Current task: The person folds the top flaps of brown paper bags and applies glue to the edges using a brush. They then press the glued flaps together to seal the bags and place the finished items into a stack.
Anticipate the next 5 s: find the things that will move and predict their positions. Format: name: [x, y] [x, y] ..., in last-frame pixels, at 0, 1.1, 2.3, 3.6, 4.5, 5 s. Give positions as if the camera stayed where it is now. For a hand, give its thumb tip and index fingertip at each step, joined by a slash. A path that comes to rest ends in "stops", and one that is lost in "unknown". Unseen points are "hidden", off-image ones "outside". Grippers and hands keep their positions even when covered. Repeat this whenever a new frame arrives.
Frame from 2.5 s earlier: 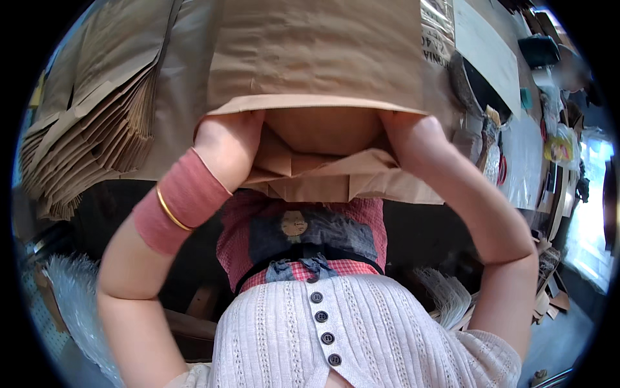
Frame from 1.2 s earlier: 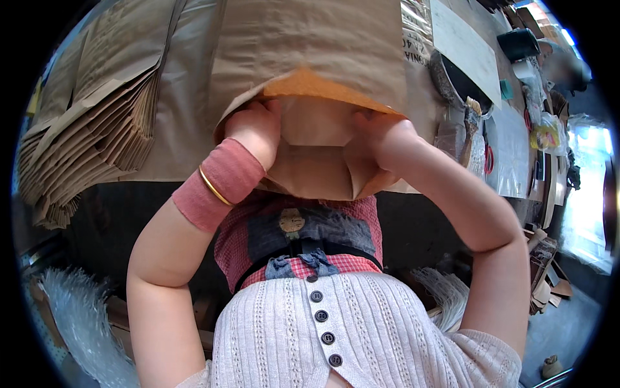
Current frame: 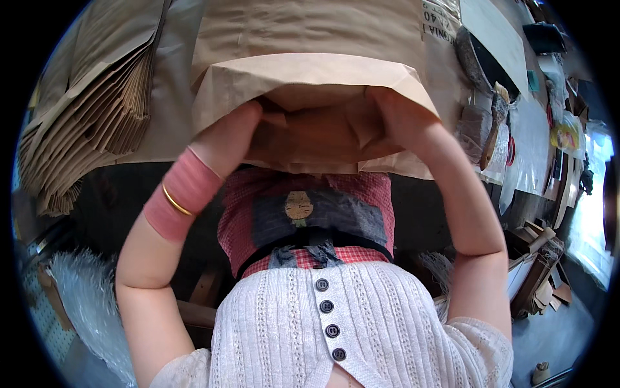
brown paper bag: [312, 53] [340, 1] [304, 17] [300, 29] [309, 35] [311, 34]
wooden-handled glue brush: [496, 121] [512, 88] [321, 64] [383, 75] [398, 96] [416, 96]
left hand: [249, 107]/[257, 91] [247, 129]/[267, 31] [273, 129]/[275, 29] [258, 119]/[259, 90] [274, 65]/[268, 62] [271, 57]/[270, 60]
right hand: [383, 105]/[370, 79] [506, 80]/[505, 82] [296, 52]/[295, 59] [380, 73]/[373, 65] [380, 81]/[381, 87] [395, 83]/[400, 90]

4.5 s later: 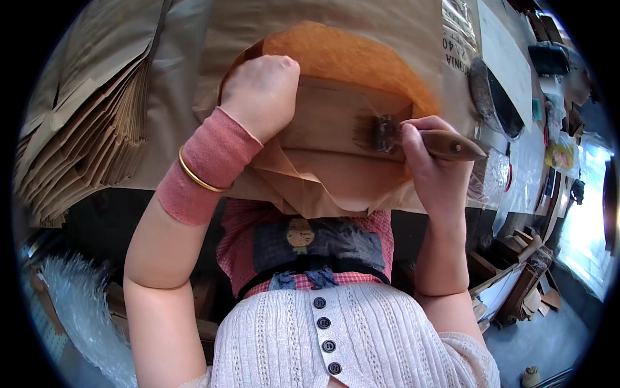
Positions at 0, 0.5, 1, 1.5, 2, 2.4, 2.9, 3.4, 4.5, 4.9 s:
brown paper bag: [325, 58] [327, 57] [329, 48] [319, 63] [324, 60] [328, 64] [320, 62] [325, 72] [328, 37] [323, 34]
wooden-handled glue brush: [417, 140] [432, 138] [402, 53] [379, 57] [345, 163] [375, 220] [301, 183] [341, 240] [400, 37] [307, 37]
left hand: [284, 90]/[278, 85] [282, 80]/[280, 82] [284, 82]/[288, 84] [279, 94]/[274, 49] [277, 120]/[281, 76] [283, 117]/[285, 72] [277, 96]/[289, 71] [279, 93]/[291, 72] [273, 108]/[276, 84] [275, 108]/[262, 95]
right hand: [404, 127]/[402, 132] [415, 126]/[418, 131] [430, 81]/[416, 64] [417, 79]/[395, 60] [364, 162]/[352, 150] [375, 232]/[366, 212] [305, 197]/[291, 180] [342, 247]/[331, 235] [389, 33]/[389, 33] [298, 30]/[308, 39]

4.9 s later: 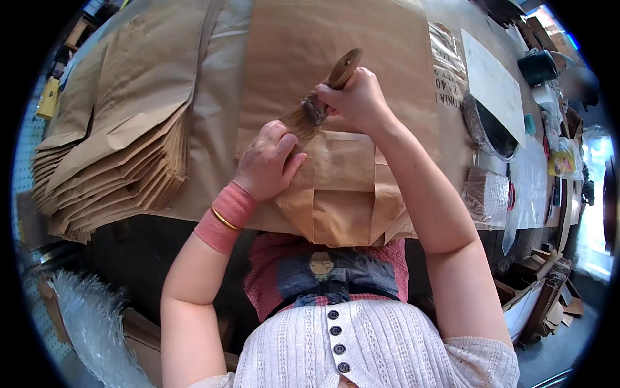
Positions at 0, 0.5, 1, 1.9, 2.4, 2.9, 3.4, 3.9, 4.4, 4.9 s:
brown paper bag: [337, 92] [338, 84] [338, 83] [339, 105] [339, 108] [338, 113] [338, 105] [337, 111] [337, 98] [335, 93]
wooden-handled glue brush: [325, 95] [489, 158] [496, 179] stops
left hand: [302, 156]/[291, 145] [290, 154]/[285, 141] [277, 118]/[279, 102] [282, 185]/[304, 163] [274, 182]/[291, 173] [275, 196]/[295, 189] [276, 217]/[285, 194] [296, 155]/[284, 158] [321, 172]/[322, 146] [311, 191]/[300, 141]
right hand: [317, 90]/[325, 96] [485, 170]/[490, 151] [403, 138]/[401, 127] [405, 194]/[382, 173] [406, 187]/[398, 196] [394, 221]/[388, 198] [396, 204]/[398, 197] [379, 167]/[387, 167] [370, 168]/[384, 150] [390, 179]/[405, 145]

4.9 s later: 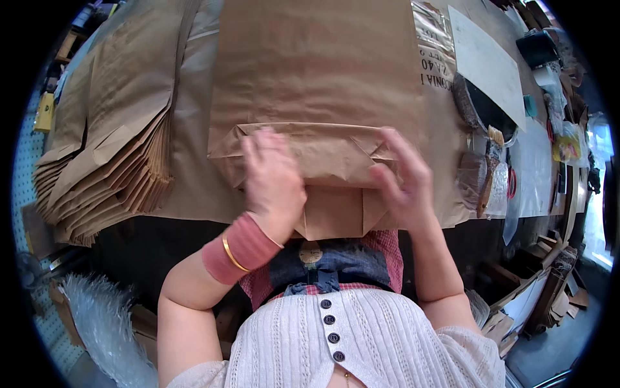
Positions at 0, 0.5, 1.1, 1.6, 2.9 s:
brown paper bag: [318, 82] [133, 44] [132, 80] stops
brown paper bag: [331, 211] [331, 211] [331, 211] [325, 106] [326, 111]
left hand: [293, 184]/[278, 135] [105, 107]/[112, 88] [82, 185]/[80, 150] [254, 129]/[254, 123] [294, 121]/[283, 106]
right hand: [368, 169]/[384, 132] [367, 174]/[359, 155] [397, 172]/[400, 144] [397, 136]/[396, 125] [390, 125]/[390, 117]

